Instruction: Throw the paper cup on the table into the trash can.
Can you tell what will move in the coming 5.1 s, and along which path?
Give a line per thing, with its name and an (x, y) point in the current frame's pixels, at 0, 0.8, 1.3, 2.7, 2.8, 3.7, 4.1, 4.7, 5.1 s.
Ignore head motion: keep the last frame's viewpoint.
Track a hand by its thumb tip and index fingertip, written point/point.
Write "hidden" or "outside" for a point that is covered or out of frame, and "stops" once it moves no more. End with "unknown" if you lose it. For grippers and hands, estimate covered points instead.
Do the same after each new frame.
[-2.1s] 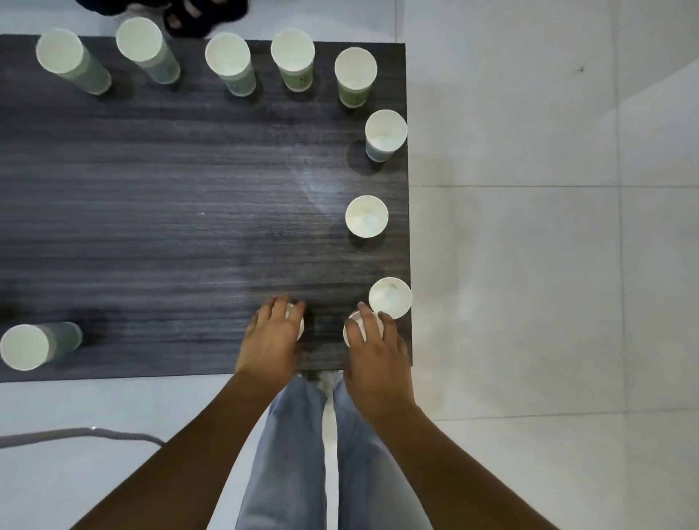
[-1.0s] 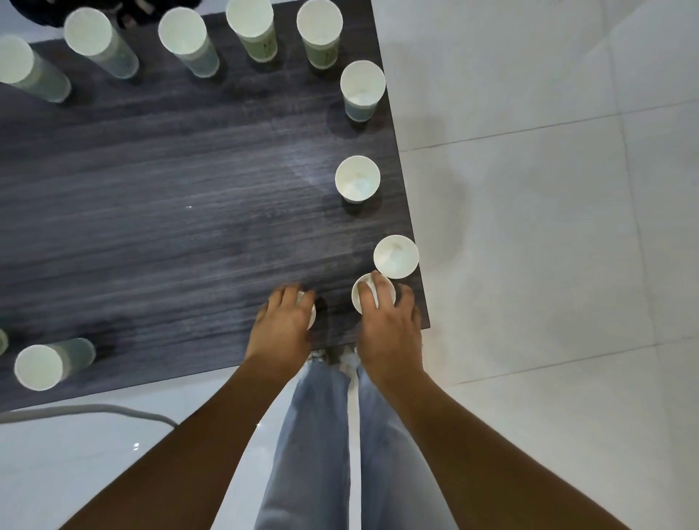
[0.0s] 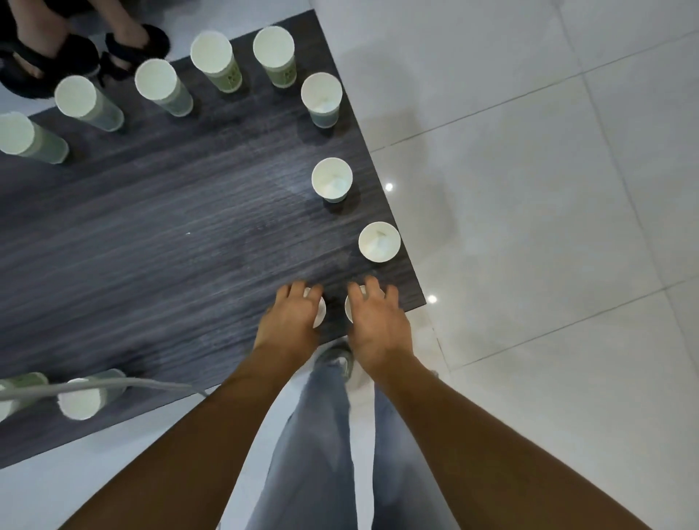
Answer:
white and blue paper cup: (311, 310) outside outside outside outside outside outside outside outside
white and blue paper cup: (359, 307) outside outside outside outside outside outside outside outside
left hand: (321, 324)/(319, 283) outside outside outside outside outside outside outside outside
right hand: (353, 329)/(351, 285) outside outside outside outside outside outside outside outside

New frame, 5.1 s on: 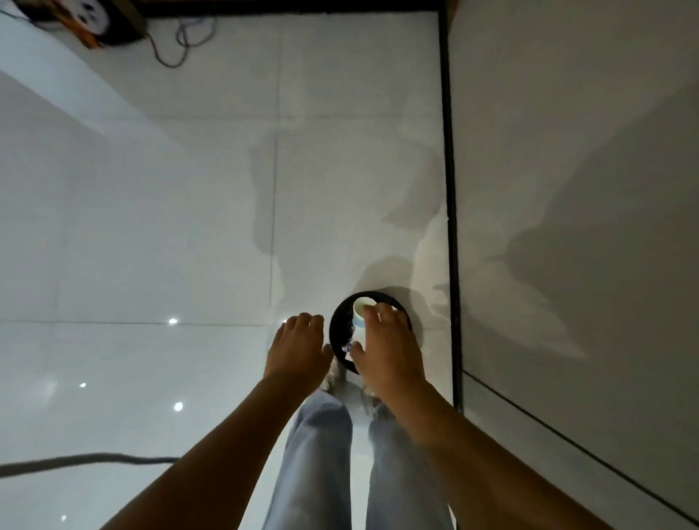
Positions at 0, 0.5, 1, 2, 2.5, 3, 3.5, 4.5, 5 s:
left hand: (331, 337)/(323, 313) outside outside outside unknown
right hand: (349, 334)/(362, 298) outside/(100, 504) outside outside outside outside outside outside outside

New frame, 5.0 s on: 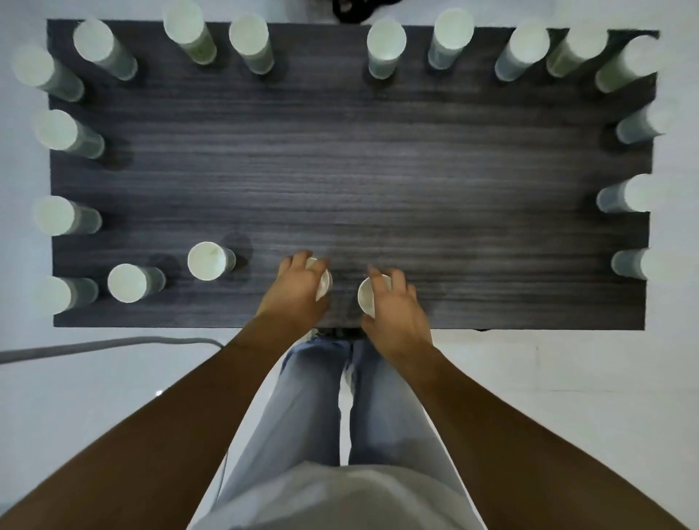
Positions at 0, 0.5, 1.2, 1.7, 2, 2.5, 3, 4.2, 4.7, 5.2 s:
white and green paper cup: (317, 280) (413, 322) outside outside outside outside outside outside outside outside
white and blue paper cup: (376, 296) (467, 376) outside outside outside outside outside outside outside outside
left hand: (326, 295)/(326, 252) (419, 357)/(434, 290) outside outside outside outside outside outside outside outside
right hand: (365, 313)/(372, 263) (442, 386)/(502, 329) outside outside outside outside outside outside outside outside

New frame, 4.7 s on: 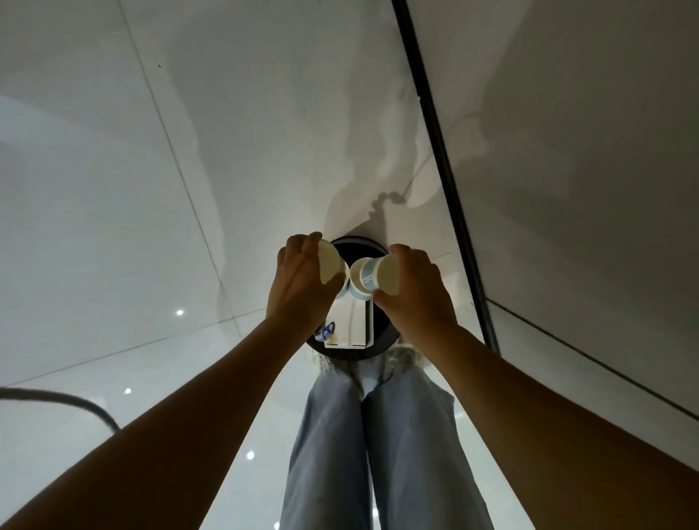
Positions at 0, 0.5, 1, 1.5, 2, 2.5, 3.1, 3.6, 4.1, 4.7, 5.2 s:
white and green paper cup: (329, 263) (334, 279) stops
white and blue paper cup: (381, 274) (366, 280) stops
left hand: (343, 273)/(319, 233) (345, 290)/(329, 251) (311, 320)/(286, 268) outside unknown
right hand: (373, 289)/(392, 246) (358, 290)/(365, 245) (343, 320)/(351, 261) outside unknown

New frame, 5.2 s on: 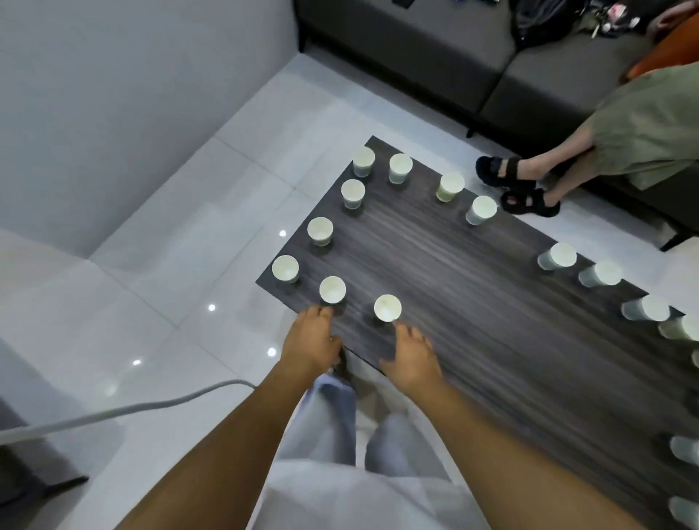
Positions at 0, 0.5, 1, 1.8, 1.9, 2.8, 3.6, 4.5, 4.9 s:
white paper cup: (388, 308) (386, 309) (386, 326) (437, 419) (440, 457) outside hidden hidden hidden
white paper cup: (332, 291) (334, 288) (340, 312) (414, 362) (427, 388) outside hidden hidden hidden
left hand: (337, 329)/(332, 306) (351, 291)/(350, 265) (350, 312)/(354, 291) (408, 372)/(435, 361) (418, 400)/(441, 391) outside unknown
right hand: (382, 358)/(396, 321) (373, 309)/(388, 280) (378, 323)/(386, 301) (423, 415)/(459, 407) (426, 455)/(470, 450) outside unknown

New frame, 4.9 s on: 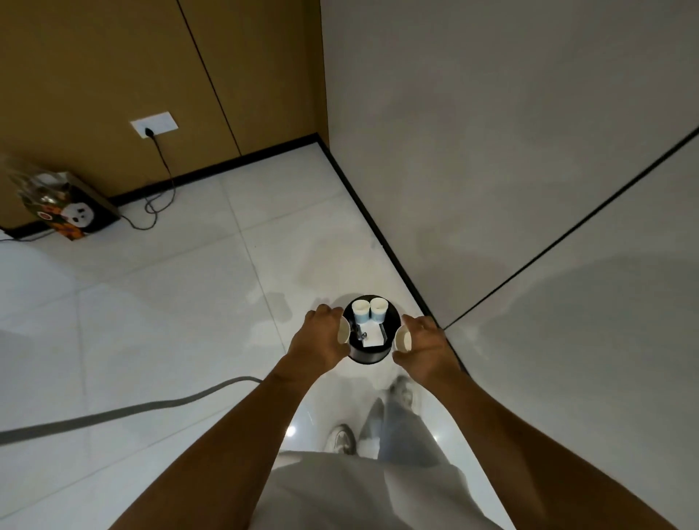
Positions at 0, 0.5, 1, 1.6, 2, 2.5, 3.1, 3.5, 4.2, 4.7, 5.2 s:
white paper cup: (404, 340) (411, 267) (391, 278) (377, 302) (377, 303) (377, 303) hidden hidden hidden hidden hidden
white paper cup: (342, 330) (363, 267) (357, 278) (361, 303) (362, 304) (362, 304) hidden hidden hidden hidden hidden
left hand: (349, 341)/(340, 309) (372, 272)/(356, 254) (363, 277)/(348, 265) (367, 304)/(356, 291) (371, 309)/(360, 294) (357, 283)/(347, 274) (344, 292)/(324, 291) (304, 431)/(279, 444) outside unknown
right hand: (391, 350)/(403, 314) (406, 274)/(407, 253) (387, 283)/(390, 268) (373, 306)/(374, 292) (370, 308)/(372, 292) (367, 290)/(364, 276) (351, 283)/(332, 268) (309, 408)/(273, 403) outside unknown

